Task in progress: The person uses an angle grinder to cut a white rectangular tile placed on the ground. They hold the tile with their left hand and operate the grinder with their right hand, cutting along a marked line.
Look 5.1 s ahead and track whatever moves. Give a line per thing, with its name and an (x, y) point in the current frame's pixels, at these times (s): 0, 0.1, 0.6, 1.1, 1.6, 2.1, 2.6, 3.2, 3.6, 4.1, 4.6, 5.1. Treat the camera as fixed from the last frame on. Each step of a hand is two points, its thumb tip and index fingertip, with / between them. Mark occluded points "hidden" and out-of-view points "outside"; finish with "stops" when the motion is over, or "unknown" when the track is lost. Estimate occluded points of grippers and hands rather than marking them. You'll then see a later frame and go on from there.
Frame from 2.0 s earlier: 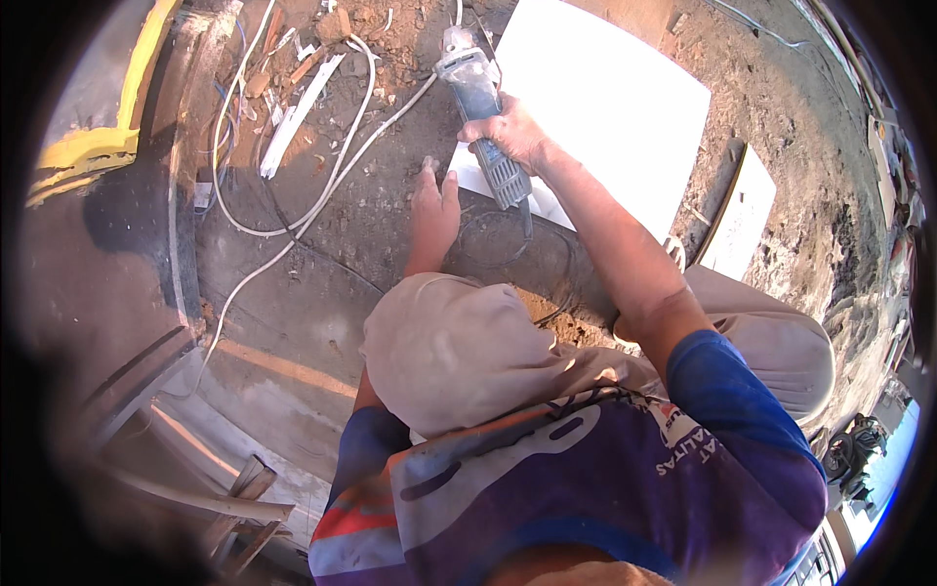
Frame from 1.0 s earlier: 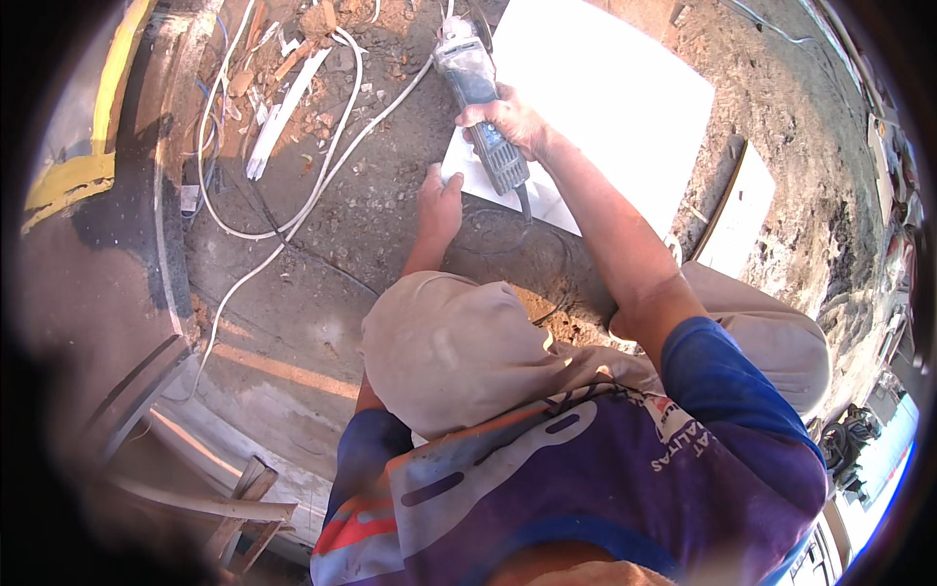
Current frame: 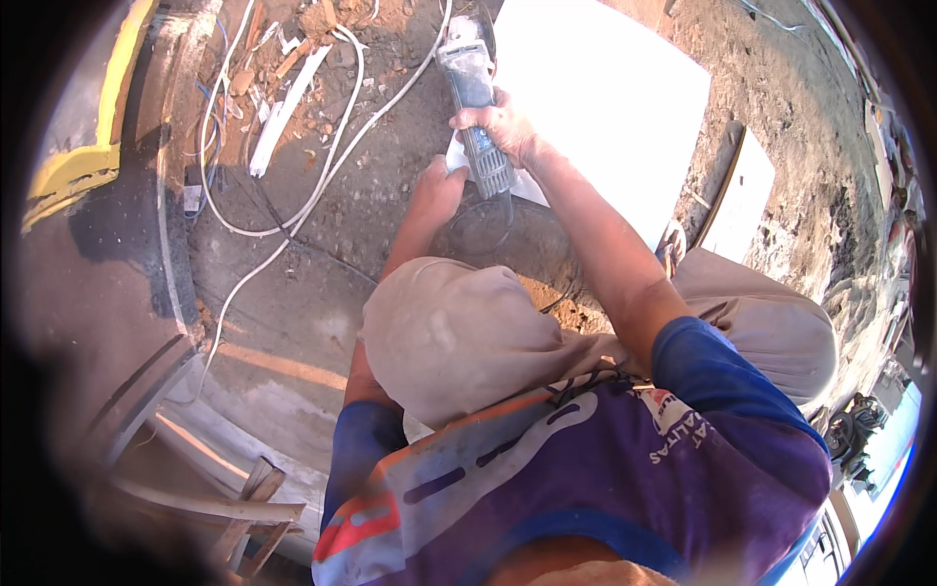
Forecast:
gray corded angle grinder: (474, 101) (474, 102) (475, 108) (474, 110) (465, 110) (472, 111) (466, 118) (475, 106) (562, 61) (566, 60) (583, 50) (567, 12)
large white marbled tile: (587, 105) (586, 104) (586, 106) (584, 107) (581, 112) (582, 108) (579, 108) (584, 102) (535, 81) (527, 74) (523, 67) (559, 83)
left hand: (462, 168)/(449, 169) (463, 168)/(451, 169) (466, 167)/(453, 167) (466, 165)/(453, 167) (463, 163)/(457, 166) (461, 165)/(455, 167) (453, 169)/(461, 165) (455, 164)/(460, 162) (408, 80)/(418, 80) (409, 32)/(413, 55) (422, 33)/(417, 52) (451, 29)/(431, 46)
right hand: (456, 118)/(465, 98) (457, 120)/(468, 100) (459, 126)/(469, 107) (457, 130)/(467, 110) (446, 132)/(467, 102) (452, 131)/(465, 103) (449, 139)/(464, 110) (456, 130)/(471, 96) (535, 102)/(545, 75) (545, 98)/(554, 73) (559, 84)/(570, 59) (549, 23)/(557, 20)

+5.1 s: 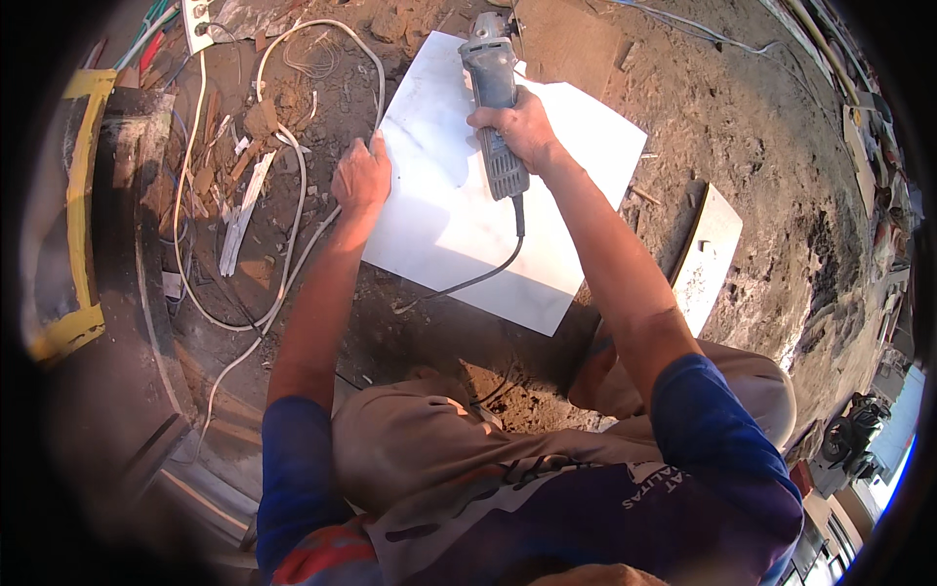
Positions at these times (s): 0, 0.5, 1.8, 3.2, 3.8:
gray corded angle grinder: (496, 100) (477, 98) (489, 105) (513, 132) (518, 131)
large white marbled tile: (492, 183) (492, 185) (500, 190) (460, 173) (457, 175)
left hand: (383, 130)/(368, 146) (368, 158)/(359, 179) (372, 155)/(368, 177) (345, 109)/(324, 124) (337, 116)/(315, 132)
right hand: (475, 120)/(489, 107) (459, 113)/(469, 107) (473, 120)/(476, 121) (505, 169)/(519, 143) (512, 161)/(511, 147)

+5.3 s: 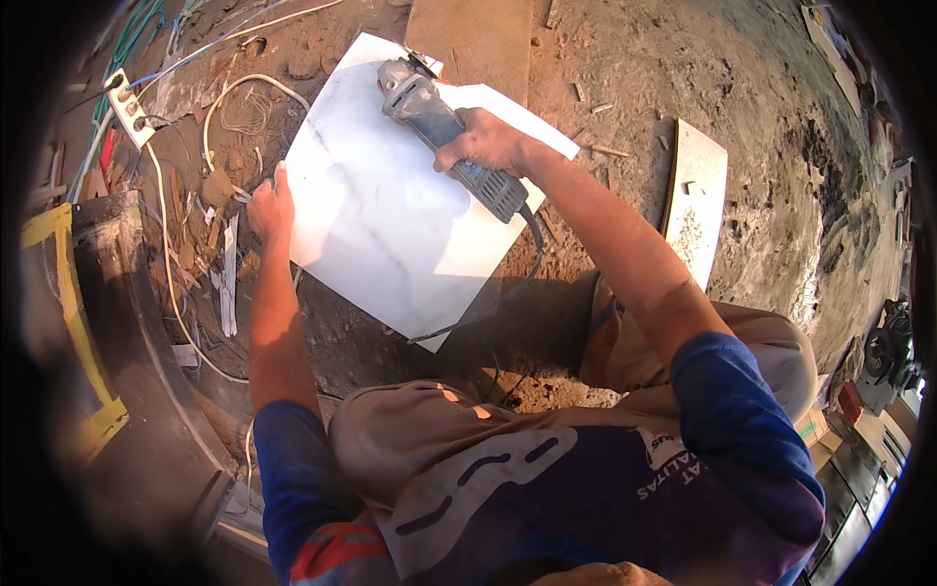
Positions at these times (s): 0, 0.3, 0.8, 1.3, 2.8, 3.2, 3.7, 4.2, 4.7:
gray corded angle grinder: (445, 132) (442, 136) (444, 136) (446, 137) (401, 115) (393, 109) (394, 110) (395, 114) (400, 117)
large white marbled tile: (413, 185) (408, 190) (410, 189) (413, 188) (432, 189) (432, 185) stops
left hand: (283, 165)/(271, 185) (280, 167)/(268, 188) (281, 167)/(270, 189) (282, 167)/(269, 187) (295, 192)/(286, 213) (296, 191)/(287, 211) (299, 190)/(294, 213) stops
right hand: (441, 167)/(448, 150) (437, 170)/(450, 148) (440, 173)/(450, 150) (441, 172)/(447, 152) (377, 135)/(392, 124) (371, 128)/(385, 119) (371, 130)/(386, 122) (374, 133)/(388, 126) (378, 136)/(393, 130)

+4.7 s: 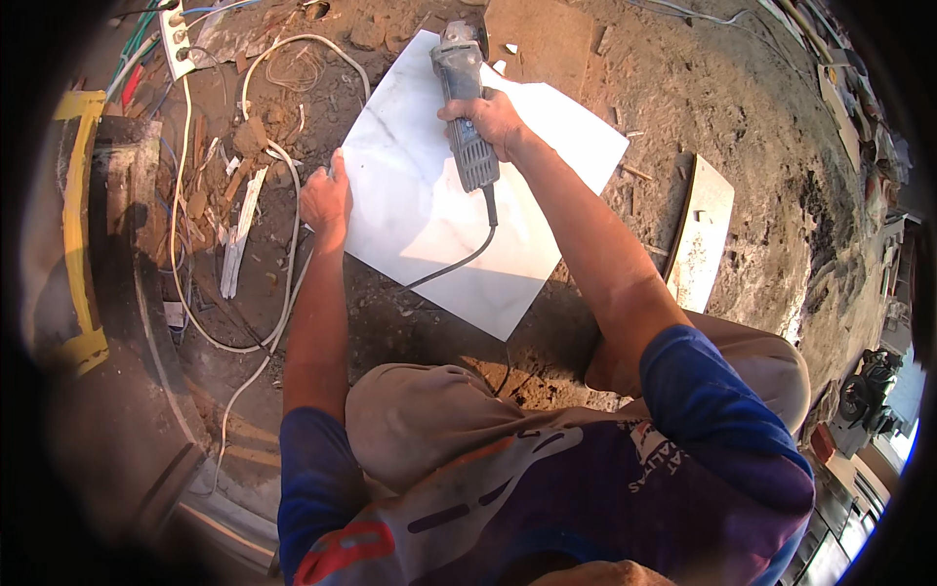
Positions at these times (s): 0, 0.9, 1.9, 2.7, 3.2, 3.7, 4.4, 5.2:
gray corded angle grinder: (466, 101) (488, 112) (507, 129) (434, 139) (426, 135) (466, 147) (464, 139) (469, 138)
large white marbled tile: (474, 177) (474, 176) (470, 218) (467, 220) (464, 217) (452, 221) (444, 199) (454, 201)
left hand: (341, 153)/(325, 176) (339, 152)/(323, 173) (418, 295)/(418, 305) (452, 308)/(447, 305) (457, 307)/(450, 305) (424, 301)/(416, 305) (324, 172)/(302, 191) (327, 175)/(310, 200)
right hand: (444, 113)/(454, 112) (469, 129)/(477, 124) (500, 99)/(472, 117) (412, 110)/(400, 140) (402, 107)/(391, 134) (442, 159)/(456, 145) (452, 169)/(470, 131) (454, 158)/(476, 139)

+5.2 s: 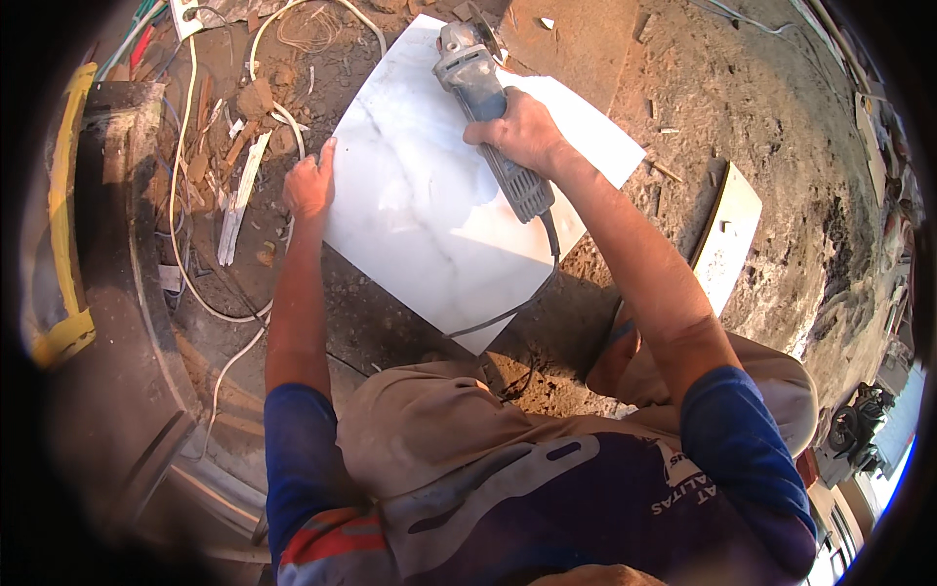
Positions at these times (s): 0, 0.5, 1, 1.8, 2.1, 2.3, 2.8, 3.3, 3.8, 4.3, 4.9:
gray corded angle grinder: (490, 114) (492, 115) (511, 113) (639, 177) (681, 268) (693, 334) (671, 426) (682, 406) (684, 419) (682, 414) (679, 424)
large white marbled tile: (468, 179) (468, 179) (471, 177) (411, 165) (385, 202) (375, 228) (366, 294) (361, 306) (367, 328) (359, 331) (366, 340)
left hand: (334, 143)/(315, 168) (333, 142)/(316, 167) (335, 141)/(317, 165) (283, 104)/(250, 158) (244, 157)/(217, 217) (242, 196)/(210, 259) (240, 273)/(215, 325) (236, 278)/(214, 337) (251, 303)/(224, 357) (261, 310)/(226, 354) (263, 308)/(230, 362)
right hand: (472, 135)/(498, 116) (471, 137)/(499, 124) (490, 135)/(508, 126) (661, 159)/(605, 127) (735, 235)/(621, 186) (767, 319)/(622, 231) (727, 465)/(602, 329) (719, 421)/(632, 327) (728, 446)/(633, 331) (720, 439)/(632, 329) (714, 445)/(634, 344)

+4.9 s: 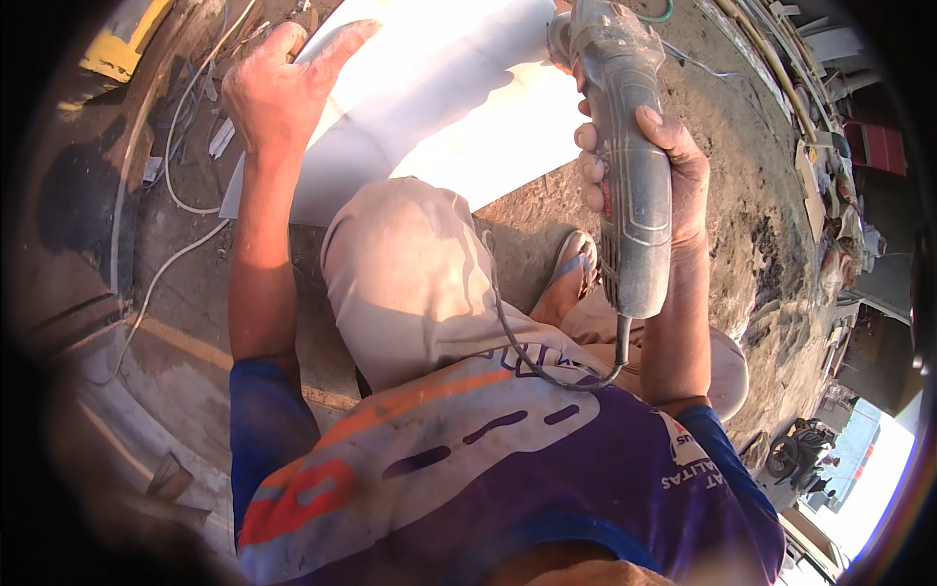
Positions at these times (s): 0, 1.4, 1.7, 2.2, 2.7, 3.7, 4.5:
gray corded angle grinder: (630, 146) (628, 148) (628, 149) (638, 156) (647, 157) (671, 185) (658, 187)
large white marbled tile: (411, 84) (417, 89) (414, 92) (417, 91) (444, 87) stops
left hand: (366, 32)/(293, 73) (367, 37)/(292, 76) (366, 38)/(294, 76) (367, 43)/(294, 80) (374, 69)/(319, 78) (373, 88)/(313, 97) (358, 92)/(303, 106)
right hand: (651, 107)/(586, 104) (647, 114)/(587, 110) (649, 119)/(587, 113) (656, 130)/(605, 120) (684, 131)/(618, 107) (685, 174)/(643, 157) (683, 141)/(627, 145)

